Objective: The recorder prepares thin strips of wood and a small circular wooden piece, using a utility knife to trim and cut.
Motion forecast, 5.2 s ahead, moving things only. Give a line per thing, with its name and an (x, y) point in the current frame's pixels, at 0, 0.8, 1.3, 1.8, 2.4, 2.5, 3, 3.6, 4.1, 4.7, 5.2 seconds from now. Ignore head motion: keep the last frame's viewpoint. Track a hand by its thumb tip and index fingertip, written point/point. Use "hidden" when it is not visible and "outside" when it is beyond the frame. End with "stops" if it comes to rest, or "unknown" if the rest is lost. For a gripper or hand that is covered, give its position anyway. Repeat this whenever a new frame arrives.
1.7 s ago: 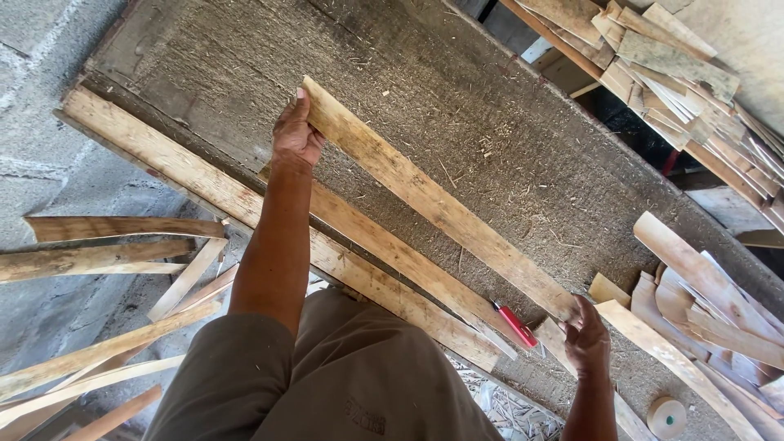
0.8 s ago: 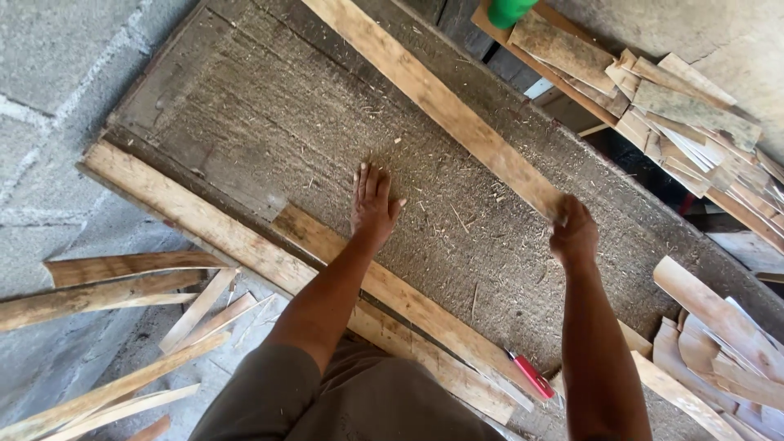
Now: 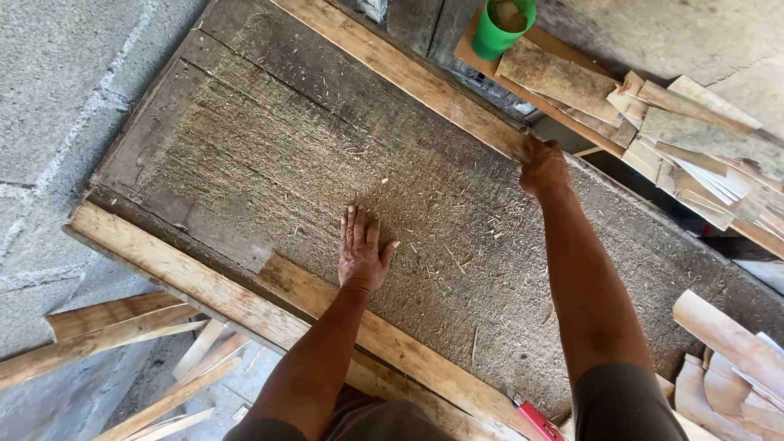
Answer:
thin yellowish wood strip: (398, 349) (398, 349) (398, 349) (398, 349) (398, 349) (398, 349) (383, 361) (405, 354) (386, 345) (392, 311) (278, 282)
red utility knife: (537, 419) (537, 419) (537, 419) (537, 419) (537, 419) (537, 419) outside (558, 420) (519, 432) (526, 436) (528, 426)
left hand: (396, 238)/(373, 213) (394, 236)/(372, 211) (394, 237)/(371, 211) (396, 239)/(374, 214) (414, 287)/(397, 256) (428, 326)/(416, 292) (430, 432)/(447, 419) (442, 409)/(452, 403) (392, 377)/(384, 379) (398, 354)/(397, 353) (250, 324)/(245, 299)
right hand: (519, 170)/(527, 139) (516, 152)/(524, 129) (509, 157)/(523, 125) (507, 206)/(531, 174) outside/(581, 438) outside outside outside outside/(531, 440) outside outside

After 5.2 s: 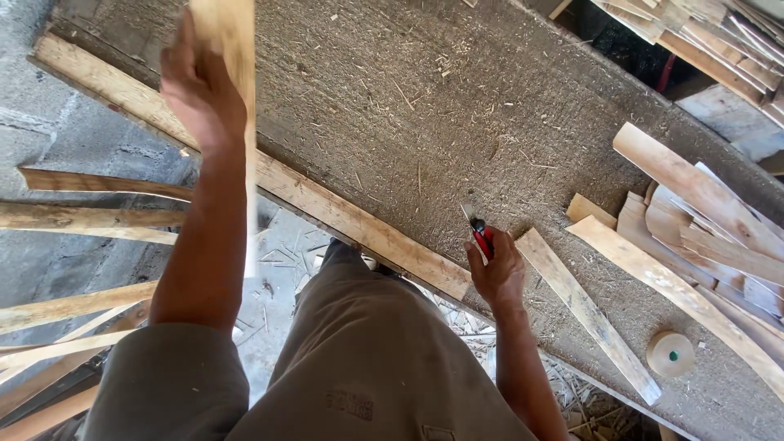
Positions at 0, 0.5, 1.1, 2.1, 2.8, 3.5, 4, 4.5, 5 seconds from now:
thin yellowish wood strip: (235, 74) (274, 138) (314, 102) (322, 92) (329, 72) (333, 68) (333, 66) (319, 66) (330, 62)
red utility knife: (483, 239) (481, 216) (440, 39) outside outside outside outside (335, 64) (316, 149)
left hand: (195, 48)/(186, 14) (257, 121)/(254, 105) (295, 78)/(270, 32) (272, 68)/(240, 40) (239, 130)/(217, 122) (245, 142)/(223, 121) (247, 144)/(226, 120) (249, 148)/(227, 129) (258, 153)/(240, 140)
right hand: (468, 245)/(487, 232) (466, 210)/(474, 209) outside outside outside outside outside (275, 40)/(287, 52) (277, 144)/(248, 119)

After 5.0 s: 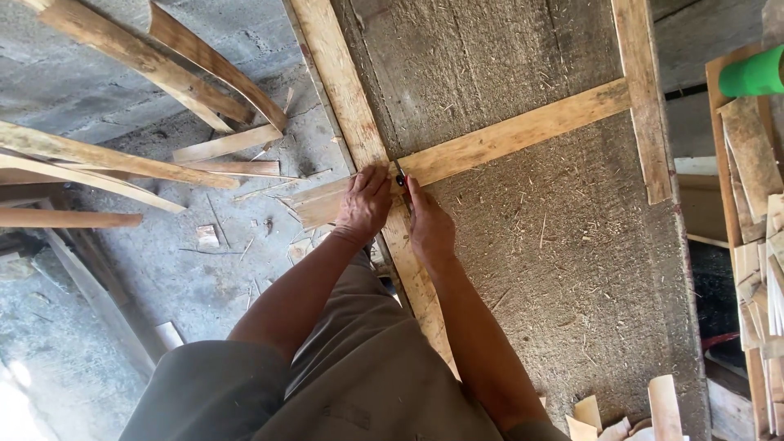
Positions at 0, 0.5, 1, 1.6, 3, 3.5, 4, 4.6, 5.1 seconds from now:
thin yellowish wood strip: (478, 147) (469, 152) stops
red utility knife: (402, 183) (396, 191) (398, 193) (399, 194) (414, 211) (422, 223) (402, 193) (403, 193) (405, 202)
right hand: (413, 207)/(413, 174) (408, 216)/(407, 183) (414, 215)/(411, 185) (417, 222)/(409, 185) (433, 231)/(422, 201) (431, 235)/(427, 208) (423, 213)/(410, 182) (426, 209)/(409, 178) (430, 219)/(413, 193)

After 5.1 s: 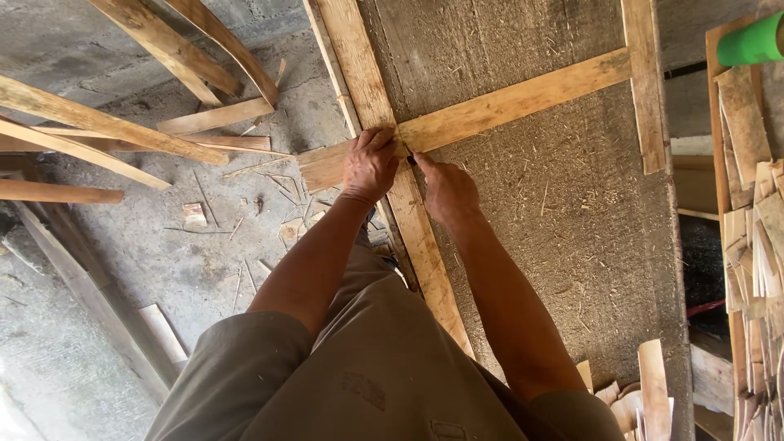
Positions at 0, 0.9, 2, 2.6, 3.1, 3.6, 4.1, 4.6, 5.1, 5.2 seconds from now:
thin yellowish wood strip: (480, 113) (479, 113) (483, 108) (483, 102) (500, 111) (540, 140) (586, 158) (608, 220) (599, 150) (593, 102)
red utility knife: (413, 162) (411, 154) (408, 150) (438, 205) (488, 244) stops
short wide wood offcut: hidden hidden hidden hidden hidden hidden hidden hidden (516, 235) (613, 68)
left hand: (396, 156)/(395, 139) (396, 158)/(395, 137) (395, 152)/(396, 132) (393, 149)/(389, 108) (405, 151)/(393, 143) (433, 178)/(430, 176) (416, 190)/(405, 187) (479, 196)/(476, 192) (444, 178)/(450, 168) (432, 139)/(437, 129)
right hand: (438, 181)/(422, 152) (429, 174)/(422, 147) (429, 178)/(417, 142) (452, 219)/(458, 207) (477, 171)/(511, 164) (510, 142)/(509, 136) (496, 170)/(507, 168) (570, 237)/(570, 222) (515, 163)/(518, 154) (506, 125)/(508, 119)

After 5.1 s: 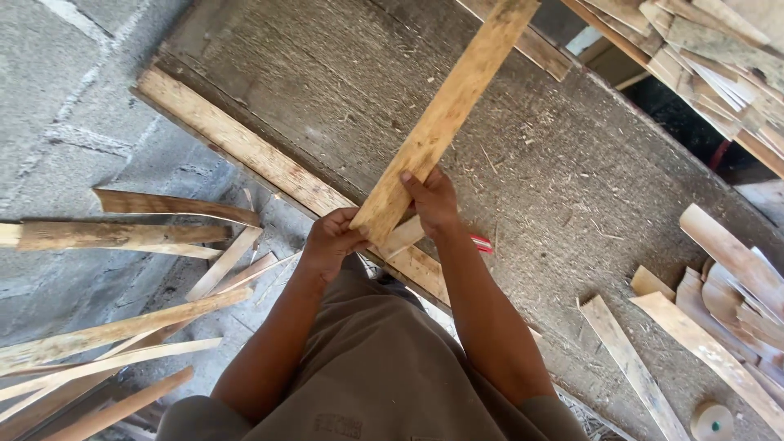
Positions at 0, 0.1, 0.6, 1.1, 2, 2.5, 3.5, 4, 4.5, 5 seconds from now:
thin yellowish wood strip: (447, 113) (417, 93) (273, 0) outside outside outside outside outside stops
long pale wood strip with reddish specks: (321, 198) (321, 198) (321, 198) (321, 198) (321, 198) (321, 198) (321, 198) (321, 198) (305, 187) (296, 181)
short wide wood offcut: (404, 235) (386, 135) stops
left hand: (365, 227)/(368, 215) (336, 209)/(338, 198) (197, 108)/(195, 101) (174, 65)/(169, 54) (191, 68)/(147, 51) (192, 67)/(146, 39) (195, 71)/(155, 42) (158, 75)/(123, 63) (172, 93)/(143, 101) (169, 79)/(138, 92)
right hand: (406, 173)/(408, 163) (377, 155)/(380, 148) (240, 41)/(251, 37) outside outside outside outside (222, 85)/(228, 79) (235, 110)/(249, 111) (240, 112)/(256, 114)

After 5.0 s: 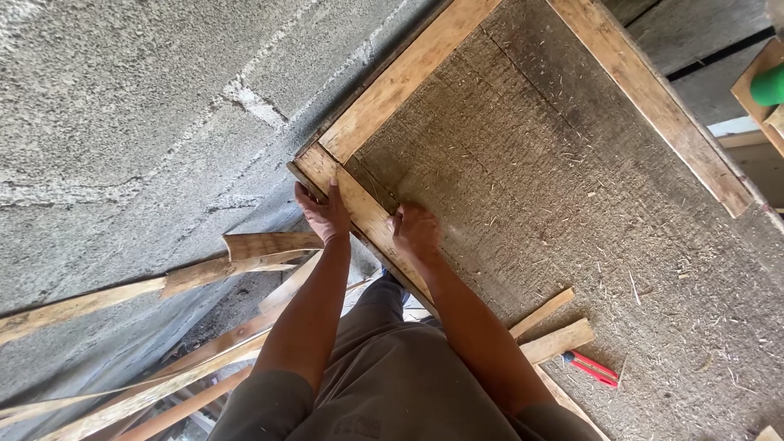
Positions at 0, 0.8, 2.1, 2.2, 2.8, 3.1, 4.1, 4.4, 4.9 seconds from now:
long thin wood strip with dark stains: (630, 74) (630, 74) (630, 74) (630, 74) (629, 97) (629, 100) stops
long pale wood strip with reddish specks: (414, 276) (414, 271) (457, 305) stops
left hand: (332, 179)/(297, 181) (336, 177)/(299, 180) (367, 150)/(361, 132) (366, 149)/(361, 131) (367, 152)/(363, 132) (365, 154)/(361, 131) (363, 154)/(352, 130) stops
right hand: (388, 218)/(399, 218) (387, 219)/(397, 221) (528, 225)/(534, 214) (542, 214)/(553, 197) (634, 134)/(646, 104) (629, 129)/(646, 97) (629, 130)/(646, 96) stops

